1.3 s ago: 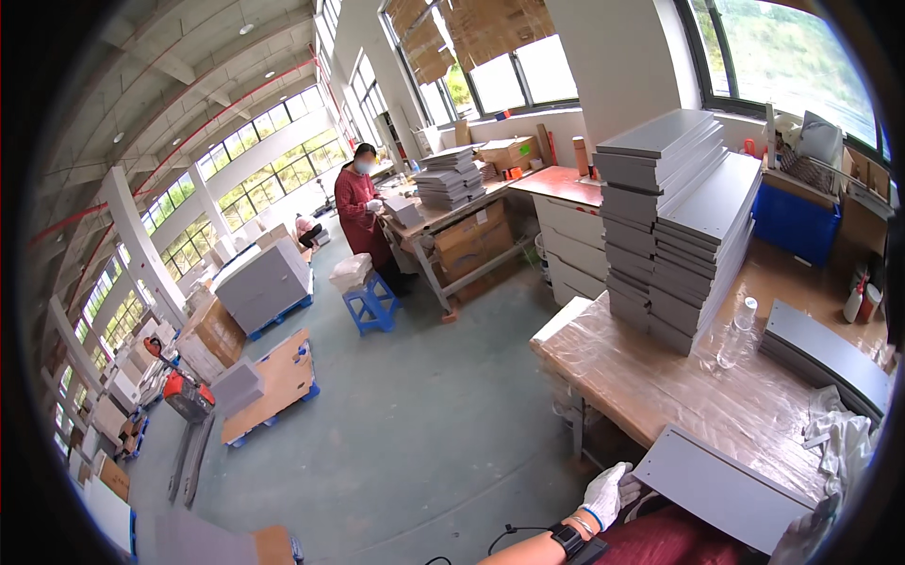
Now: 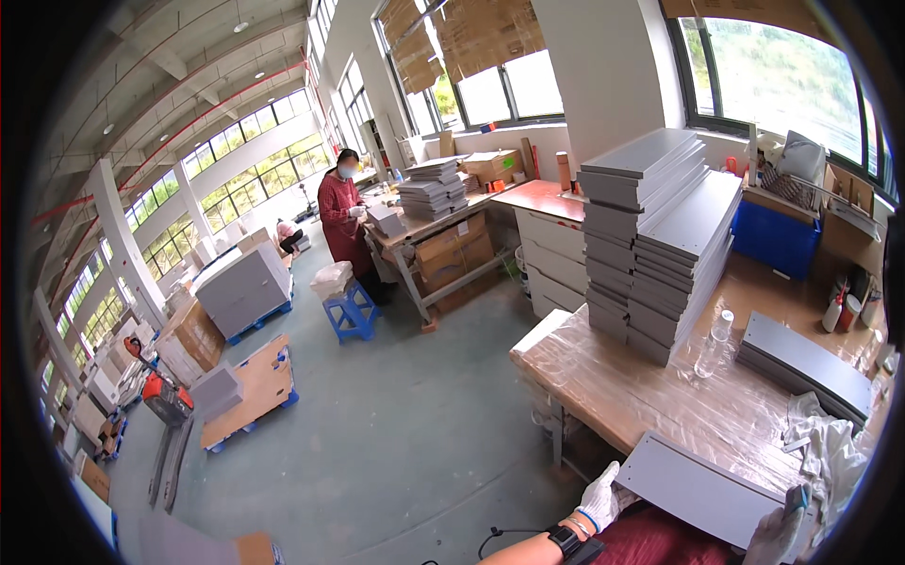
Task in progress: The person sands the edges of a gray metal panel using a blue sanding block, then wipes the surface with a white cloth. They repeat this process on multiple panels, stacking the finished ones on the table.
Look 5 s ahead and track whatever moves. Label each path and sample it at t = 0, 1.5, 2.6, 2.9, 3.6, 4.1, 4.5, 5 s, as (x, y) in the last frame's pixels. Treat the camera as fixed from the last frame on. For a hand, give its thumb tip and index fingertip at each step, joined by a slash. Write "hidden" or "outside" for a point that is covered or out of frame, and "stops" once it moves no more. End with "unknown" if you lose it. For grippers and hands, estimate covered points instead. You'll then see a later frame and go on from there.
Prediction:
gray panel with groove and holes: (707, 492) (719, 474) (731, 487) (729, 487) (727, 493) stops
blue sanding block: (806, 496) (800, 511) (792, 516) (788, 515) (787, 521) stops
left hand: (616, 464)/(632, 468) (657, 468)/(666, 463) (678, 483)/(684, 480) (673, 485)/(680, 484) (670, 490)/(677, 486) (672, 487)/(684, 483) (674, 489)/(684, 487) (674, 498)/(684, 494)
right hand: (798, 513)/(800, 489) (790, 539)/(813, 490) (783, 541)/(803, 498) stops

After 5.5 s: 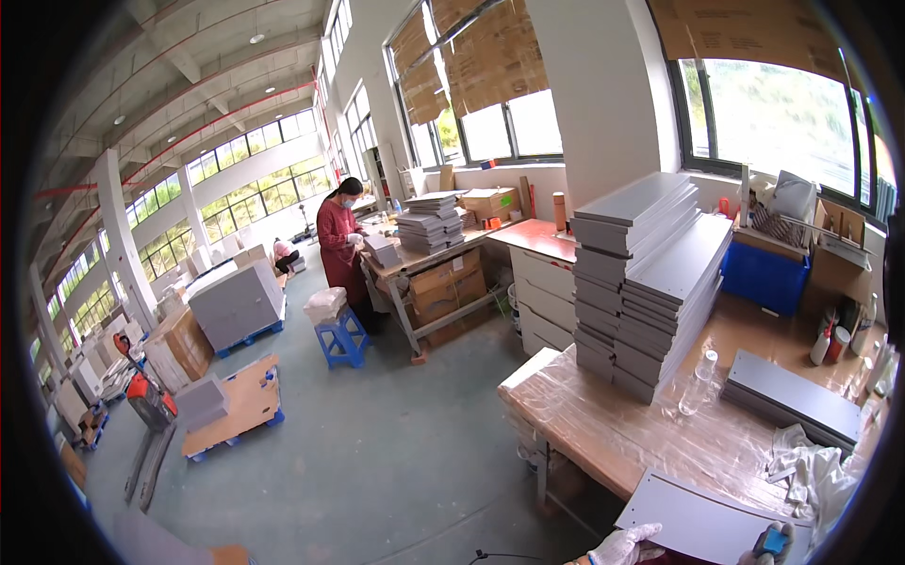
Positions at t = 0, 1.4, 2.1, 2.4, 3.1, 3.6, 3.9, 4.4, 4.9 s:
gray panel with groove and holes: (713, 524) (702, 521) (714, 528) (718, 514) (721, 484) (705, 503) (719, 495) (706, 464) (717, 468)
blue sanding block: (774, 542) (766, 533) (757, 548) (773, 550) (670, 528) (710, 517) (676, 516) (668, 496) (655, 507)
left hand: (655, 527)/(666, 528) (660, 538)/(671, 530) (669, 542)/(676, 524) (682, 527)/(692, 524) (693, 554)/(703, 529) (659, 509)/(668, 501) (653, 507)/(662, 495) (682, 530)/(687, 512) (691, 546)/(696, 518)
right hand: (766, 556)/(786, 524) (754, 556)/(780, 524) (752, 561)/(772, 528) (757, 564)/(798, 521) (661, 544)/(667, 508) (694, 536)/(715, 496) (665, 536)/(693, 489) (663, 516)/(666, 472) (646, 525)/(645, 484)

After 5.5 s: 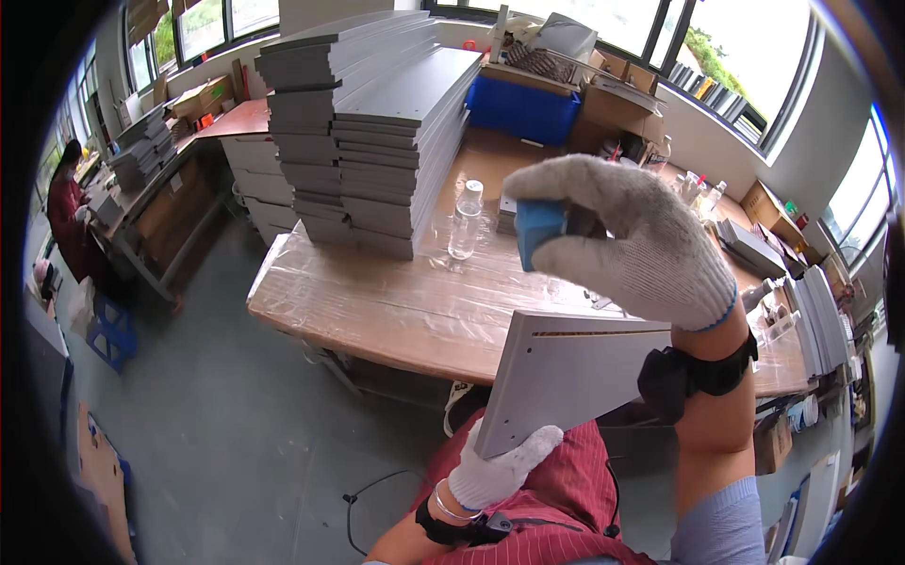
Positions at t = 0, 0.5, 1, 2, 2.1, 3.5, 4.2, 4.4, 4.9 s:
gray panel with groove and holes: (580, 370) (578, 383) (570, 378) (474, 384) (468, 384) (533, 345) (502, 369) (502, 368) (517, 350)
blue sanding block: (542, 232) (524, 290) (567, 250) (636, 316) (634, 315) (681, 325) (697, 333) (692, 331) (694, 359)
left hand: (556, 434)/(559, 414) (557, 442)/(558, 423) (550, 440)/(550, 421) (384, 437)/(362, 393) (374, 436)/(355, 393) (496, 369)/(506, 353) (453, 388)/(475, 362) (453, 389)/(473, 362) (466, 375)/(487, 354)
right hand: (542, 247)/(514, 192) (539, 277)/(516, 260) (556, 269)/(551, 209) (615, 317)/(627, 296) (616, 316)/(629, 296) (692, 330)/(688, 314) (688, 339)/(704, 313) (682, 339)/(703, 308) (677, 368)/(706, 332)

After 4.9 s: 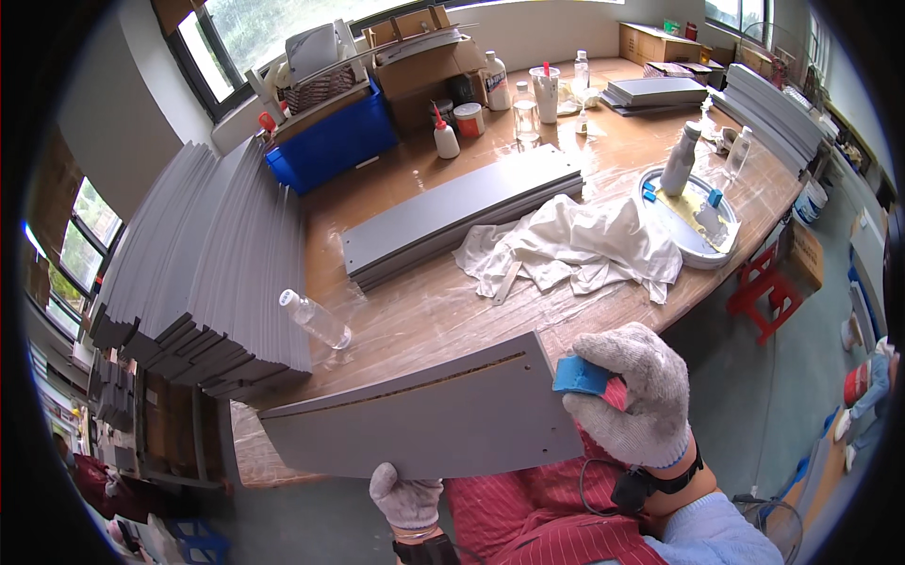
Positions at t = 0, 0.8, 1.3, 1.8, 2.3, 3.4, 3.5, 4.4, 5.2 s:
gray panel with groove and holes: (421, 420) (402, 374) (407, 368) (460, 381) (440, 402) (421, 452) (399, 480) (432, 519) (514, 537)
blue sanding block: (584, 379) (599, 402) (582, 371) (679, 323) (620, 331) (554, 353) (519, 426) outside outside
left hand: (387, 470)/(395, 441) (354, 438)/(362, 415) (362, 436)/(369, 413) (496, 386)/(517, 376) (383, 459)/(386, 451) (382, 533)/(356, 475) (384, 535)/(359, 480) (428, 558)/(399, 508) outside/(496, 525)
right hand: (570, 392)/(579, 339) (569, 429)/(616, 375) (559, 392)/(603, 350) (676, 329)/(696, 299) (626, 332)/(624, 303) (559, 356)/(549, 326) (517, 443)/(519, 387) outside outside

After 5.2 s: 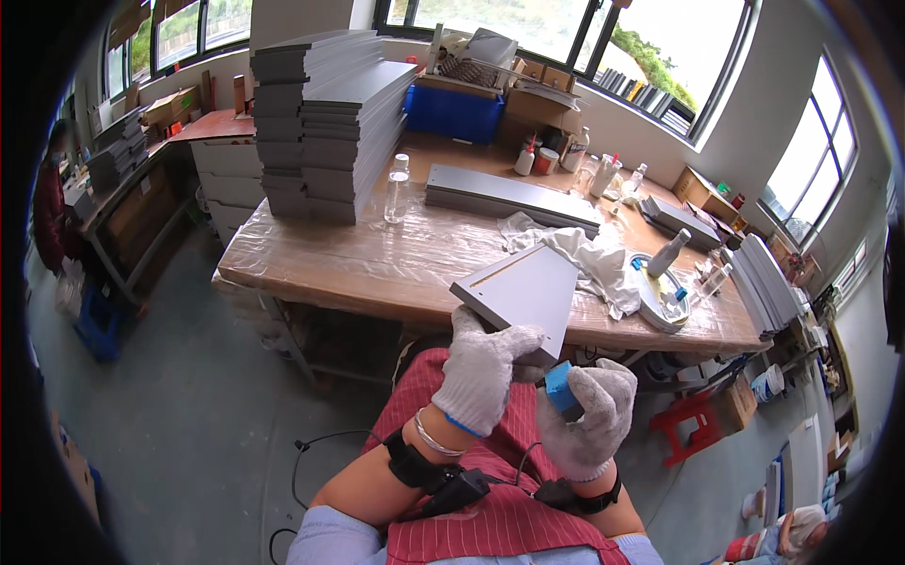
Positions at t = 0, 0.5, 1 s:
gray panel with groove and holes: (526, 294) (538, 292) (546, 290)
left hand: (528, 329)/(506, 300) (511, 331)/(498, 303) (469, 313)/(484, 306)
right hand: (541, 390)/(572, 373) (553, 390)/(591, 369) (304, 422)/(312, 385)

